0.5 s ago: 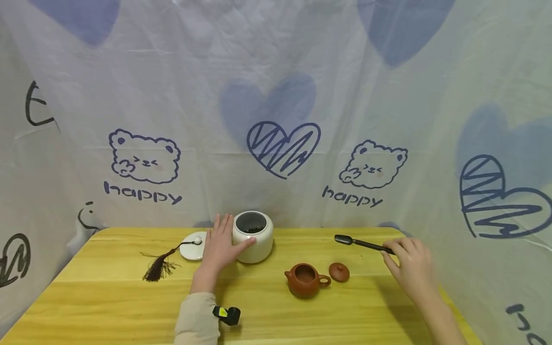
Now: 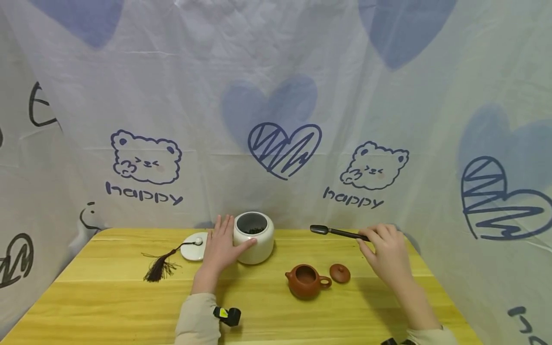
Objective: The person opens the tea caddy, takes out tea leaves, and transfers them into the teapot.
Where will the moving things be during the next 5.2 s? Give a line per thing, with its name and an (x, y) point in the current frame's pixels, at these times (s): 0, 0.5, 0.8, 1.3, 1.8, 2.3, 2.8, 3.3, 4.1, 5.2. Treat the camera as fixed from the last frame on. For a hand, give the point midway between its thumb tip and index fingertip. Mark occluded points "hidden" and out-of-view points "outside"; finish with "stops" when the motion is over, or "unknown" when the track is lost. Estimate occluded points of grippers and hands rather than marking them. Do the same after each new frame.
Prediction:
black long-handled tea scoop: (340, 233) (310, 223) (290, 220) (270, 220) (265, 221) (264, 221) (265, 220) (262, 220) (258, 221) (266, 221)
right hand: (352, 232) (323, 223) (303, 219) (284, 217) (279, 216) (275, 214) (268, 211) (263, 207) (259, 208) (268, 211)

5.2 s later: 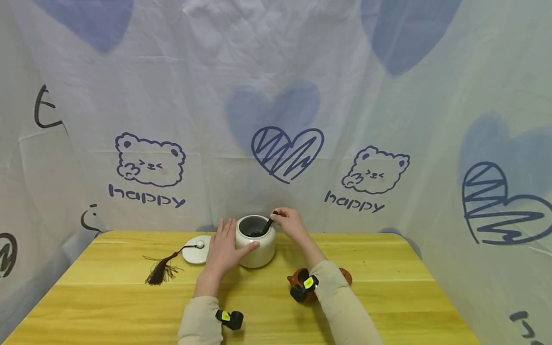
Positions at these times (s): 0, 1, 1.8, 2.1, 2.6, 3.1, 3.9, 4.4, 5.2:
black long-handled tea scoop: (268, 224) (273, 219) (274, 218) (275, 218) (281, 213) (303, 216) (331, 252) (330, 265) (324, 266)
right hand: (270, 214) (284, 207) (285, 205) (287, 206) (294, 201) (317, 203) (343, 234) (342, 245) (330, 248)

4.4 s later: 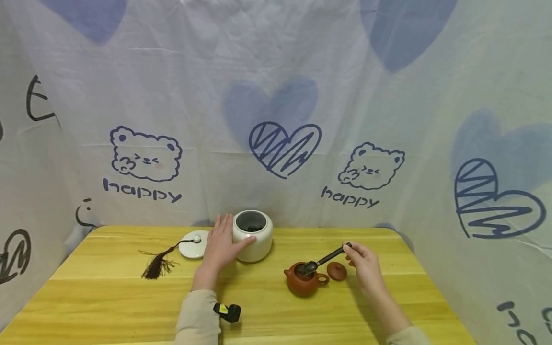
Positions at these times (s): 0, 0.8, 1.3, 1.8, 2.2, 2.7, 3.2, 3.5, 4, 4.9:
black long-handled tea scoop: (326, 259) (321, 260) (324, 258) (329, 254) (323, 238) (303, 216) (277, 211) (269, 216) (263, 221) (265, 222)
right hand: (338, 240) (327, 242) (331, 242) (343, 236) (337, 223) (318, 202) (290, 197) (277, 203) (264, 210) (266, 211)

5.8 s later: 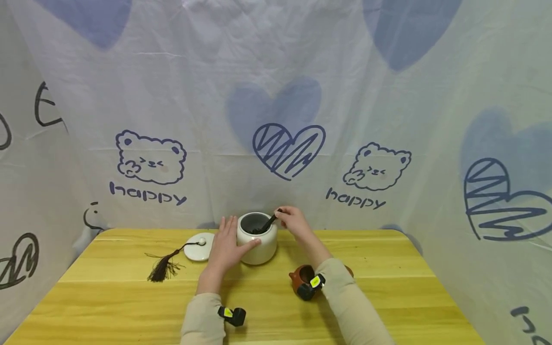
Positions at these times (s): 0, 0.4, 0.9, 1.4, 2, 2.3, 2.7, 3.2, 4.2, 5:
black long-handled tea scoop: (270, 221) (271, 220) (274, 217) (274, 215) (276, 214) (276, 215) (277, 213) (285, 210) (323, 248) (331, 264)
right hand: (273, 211) (275, 210) (284, 205) (287, 204) (289, 205) (289, 205) (290, 203) (300, 199) (337, 235) (343, 250)

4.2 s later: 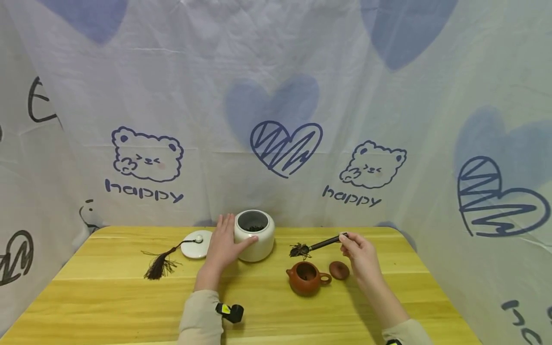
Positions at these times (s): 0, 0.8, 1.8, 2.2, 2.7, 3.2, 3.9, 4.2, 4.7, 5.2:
black long-handled tea scoop: (320, 245) (328, 260) (328, 261) (324, 260) (330, 256) (334, 256) (339, 254) (337, 255) (346, 251) (364, 245)
right hand: (334, 232) (339, 247) (338, 246) (334, 245) (340, 244) (345, 241) (351, 239) (349, 240) (359, 237) (378, 236)

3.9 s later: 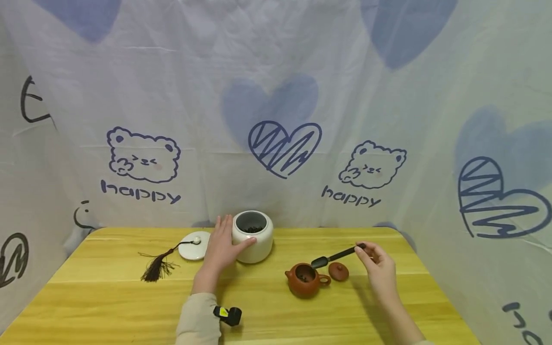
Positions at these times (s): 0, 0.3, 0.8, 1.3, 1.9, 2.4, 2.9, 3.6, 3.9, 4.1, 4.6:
black long-handled tea scoop: (338, 255) (337, 256) (345, 252) (364, 246) (374, 248) (376, 250) (385, 258) (381, 265) (379, 267) stops
right hand: (351, 240) (349, 242) (358, 239) (378, 237) (386, 242) (388, 244) (393, 255) (387, 266) (386, 272) stops

